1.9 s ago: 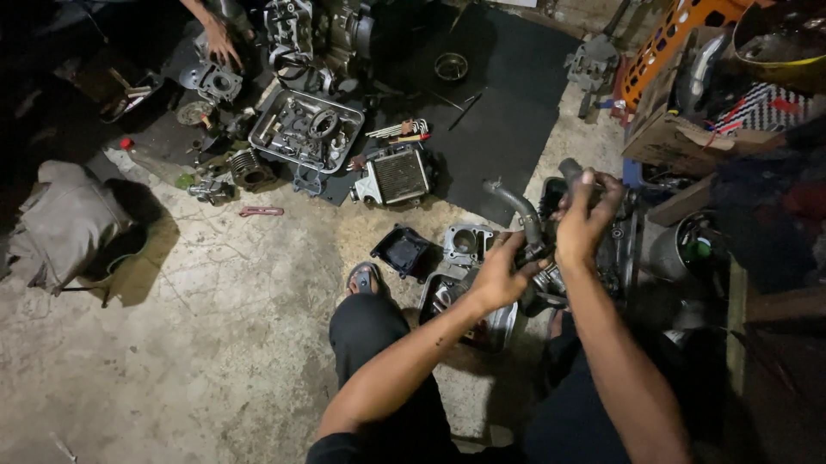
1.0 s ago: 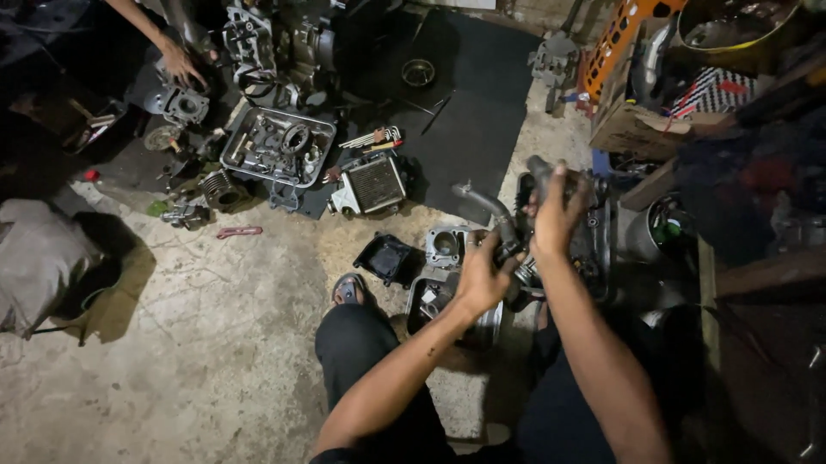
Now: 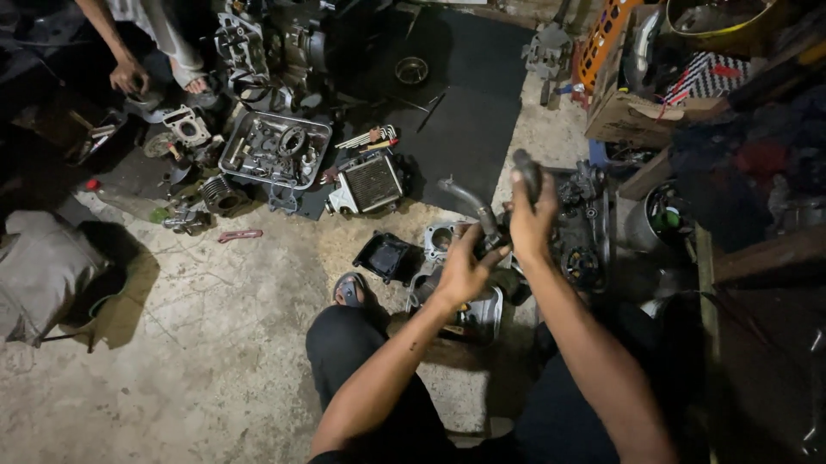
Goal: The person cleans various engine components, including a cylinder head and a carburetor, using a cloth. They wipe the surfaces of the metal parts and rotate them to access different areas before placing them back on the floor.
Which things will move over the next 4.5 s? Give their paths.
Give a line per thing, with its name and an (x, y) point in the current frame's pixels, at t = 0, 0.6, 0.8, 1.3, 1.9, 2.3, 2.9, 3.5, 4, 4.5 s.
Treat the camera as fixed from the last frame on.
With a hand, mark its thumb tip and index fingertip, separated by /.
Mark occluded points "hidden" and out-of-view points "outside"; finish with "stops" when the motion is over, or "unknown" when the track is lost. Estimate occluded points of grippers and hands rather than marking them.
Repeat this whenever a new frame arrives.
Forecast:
metal water pump assembly with hoses: (494, 241) (496, 244) (499, 244) (501, 258) (509, 242) (507, 252) (490, 266) (462, 229) (450, 239) (451, 242)
dark rubber hose: (529, 178) (531, 176) (542, 174) (516, 195) (558, 176) (524, 185) (659, 169) (493, 251) (472, 325) hidden
left hand: (509, 251)/(494, 233) (509, 257)/(493, 246) (510, 256)/(497, 240) (501, 269)/(497, 254) (518, 259)/(505, 236) (511, 264)/(505, 241) (498, 274)/(492, 262) (464, 229)/(453, 216) (460, 241)/(448, 227) (466, 249)/(454, 233)
right hand: (517, 171)/(525, 166) (522, 170)/(535, 159) (542, 165)/(552, 163) (499, 192)/(502, 176) (574, 162)/(565, 169) (524, 173)/(522, 169) (666, 162)/(661, 151) (499, 262)/(486, 252) (470, 333)/(473, 319) (468, 319)/(477, 326)

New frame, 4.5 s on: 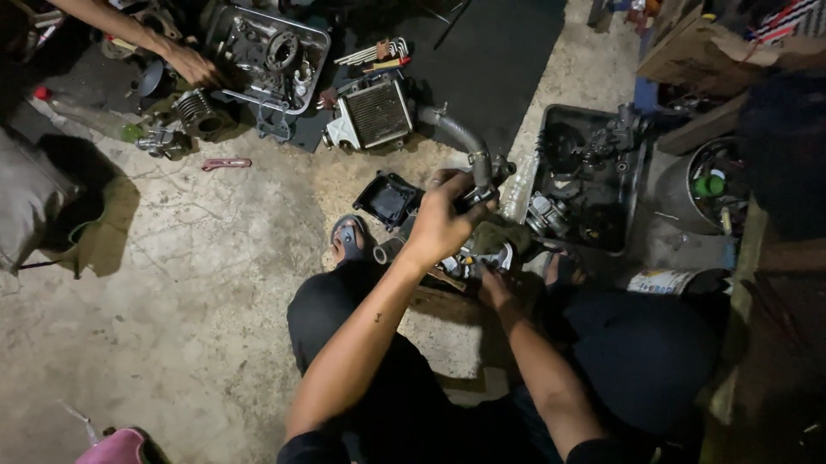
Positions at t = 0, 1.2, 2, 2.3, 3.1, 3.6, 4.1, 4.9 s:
metal water pump assembly with hoses: (479, 195) (493, 191) (503, 169) (500, 168) (486, 178) (493, 189) (472, 175) (481, 173)
bent dark rubber hose: (390, 249) (547, 146) (586, 170) (587, 176) (577, 186) (587, 182) (573, 177) (576, 176)
left hand: (496, 205)/(483, 183) (493, 228)/(509, 192) (515, 160)/(478, 152) (524, 167)/(486, 147) (524, 174)/(439, 131) (525, 166)/(460, 135) (505, 176)/(409, 121) (514, 177)/(414, 128)
right hand: (477, 262)/(486, 268) (556, 132)/(539, 133) (604, 137)/(581, 132) (605, 140)/(580, 151) (589, 132)/(575, 158) (579, 138)/(583, 154) (572, 128)/(575, 157) (576, 118)/(569, 137)

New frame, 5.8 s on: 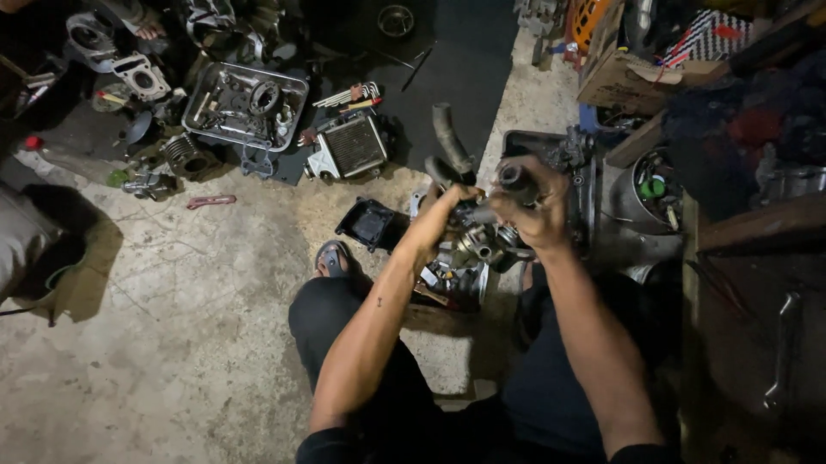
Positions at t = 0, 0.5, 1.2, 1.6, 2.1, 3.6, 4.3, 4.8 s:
metal water pump assembly with hoses: (470, 210) (444, 184) (470, 207) (459, 202) (445, 185) (460, 195) (446, 190) (443, 188)
bent dark rubber hose: (516, 189) (525, 179) (524, 189) (539, 172) (530, 174) (551, 168) (554, 161) (545, 164)
left hand: (474, 191)/(454, 183) (475, 189)/(383, 150) (477, 170)/(442, 155) (476, 177)/(426, 164) (476, 193)/(383, 149) (467, 181)/(402, 137) (471, 183)/(396, 155) (464, 175)/(386, 151)
right hand: (486, 195)/(493, 179) (532, 125)/(516, 144) (491, 194)/(503, 173) (533, 146)/(528, 144) (553, 120)/(524, 135) (539, 140)/(543, 117) (558, 118)/(544, 112) (553, 120)/(547, 129)

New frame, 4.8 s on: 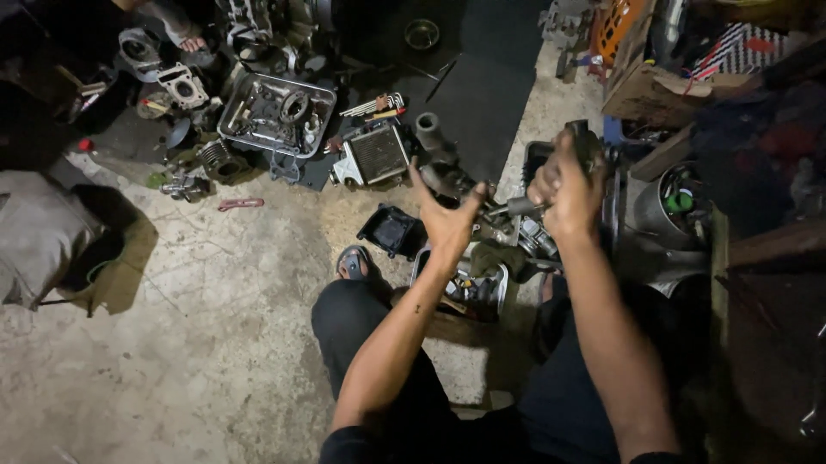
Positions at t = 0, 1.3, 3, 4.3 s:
metal water pump assembly with hoses: (465, 195) (465, 185) (454, 191) (410, 177)
bent dark rubber hose: (568, 174) (560, 180) (551, 178) (483, 224)
left hand: (486, 182)/(409, 157) (502, 197)/(411, 150) (484, 183)/(402, 149) (438, 180)/(366, 155)
right hand: (578, 131)/(571, 139) (589, 131)/(557, 144) (562, 139)/(547, 178) (482, 231)/(485, 231)

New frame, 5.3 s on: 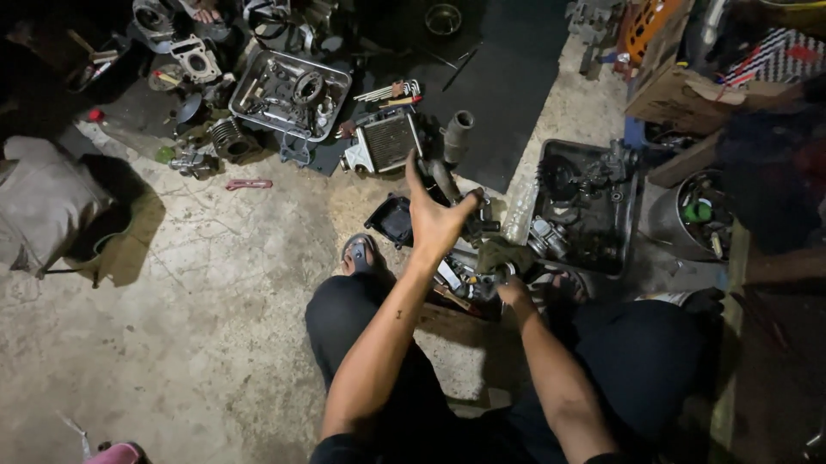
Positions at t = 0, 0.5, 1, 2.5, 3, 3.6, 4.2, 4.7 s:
metal water pump assembly with hoses: (460, 196) (469, 198) (502, 209) (527, 238) (523, 236) (538, 225) (514, 214) (499, 226)
left hand: (477, 189)/(409, 147) (483, 191)/(422, 140) (518, 218)/(481, 168) (519, 201)/(514, 183) (512, 192)/(516, 196) (535, 239)/(525, 215) (503, 233)/(489, 195) (490, 236)/(485, 203)
right hand: (495, 275)/(503, 272) (521, 170)/(513, 169) (553, 149)/(543, 133) (682, 146)/(632, 164) (699, 148)/(655, 162) (699, 143)/(677, 163) (609, 166)/(604, 179) (556, 219)/(570, 243)

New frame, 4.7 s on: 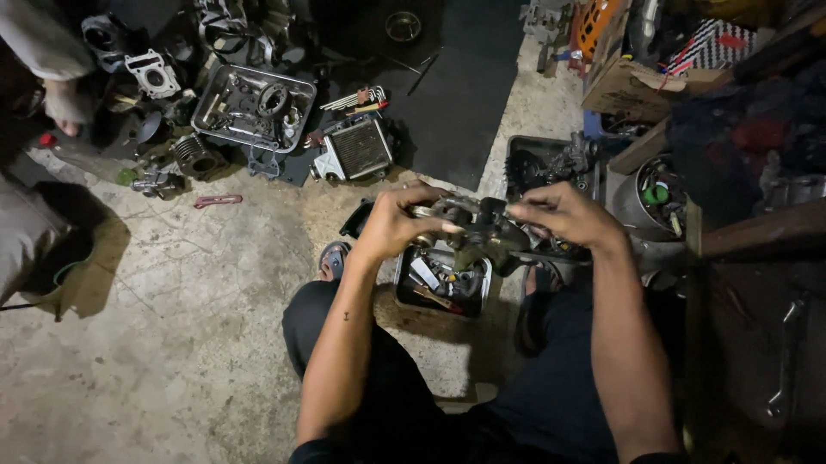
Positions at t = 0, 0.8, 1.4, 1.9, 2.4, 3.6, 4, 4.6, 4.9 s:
metal water pump assembly with hoses: (462, 220) (431, 156) (419, 171) (414, 168) (412, 170) (417, 165) (415, 162) (425, 156) (427, 157)
left hand: (454, 230)/(447, 198) (440, 159)/(430, 168) (423, 150)/(420, 153) (408, 158)/(420, 183) (408, 159)/(421, 178) (443, 174)/(427, 181) (446, 175)/(428, 183) (449, 185)/(434, 182) (452, 184)/(437, 185)
right hand: (515, 209)/(531, 232) (481, 187)/(484, 212) (459, 207)/(458, 210) (459, 205)/(463, 224) (459, 202)/(458, 228) (449, 227)/(459, 236) (451, 223)/(461, 224) (469, 203)/(464, 206) (472, 202)/(469, 207)

